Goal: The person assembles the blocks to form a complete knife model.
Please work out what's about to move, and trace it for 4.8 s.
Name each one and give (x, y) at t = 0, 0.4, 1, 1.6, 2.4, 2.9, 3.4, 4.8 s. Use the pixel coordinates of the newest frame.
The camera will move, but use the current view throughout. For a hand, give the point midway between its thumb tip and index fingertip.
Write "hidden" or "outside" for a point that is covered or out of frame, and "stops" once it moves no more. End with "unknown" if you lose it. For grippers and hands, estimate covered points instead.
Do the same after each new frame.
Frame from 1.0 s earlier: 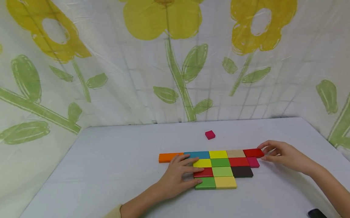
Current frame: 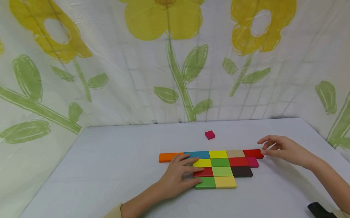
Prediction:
small magenta square block: (210, 135) (210, 135) (210, 135) (210, 134) (209, 135) (213, 135) (220, 142) (240, 176)
right hand: (258, 149) (246, 142) (218, 132) (207, 135) (208, 135) (211, 135) (219, 143) (241, 177)

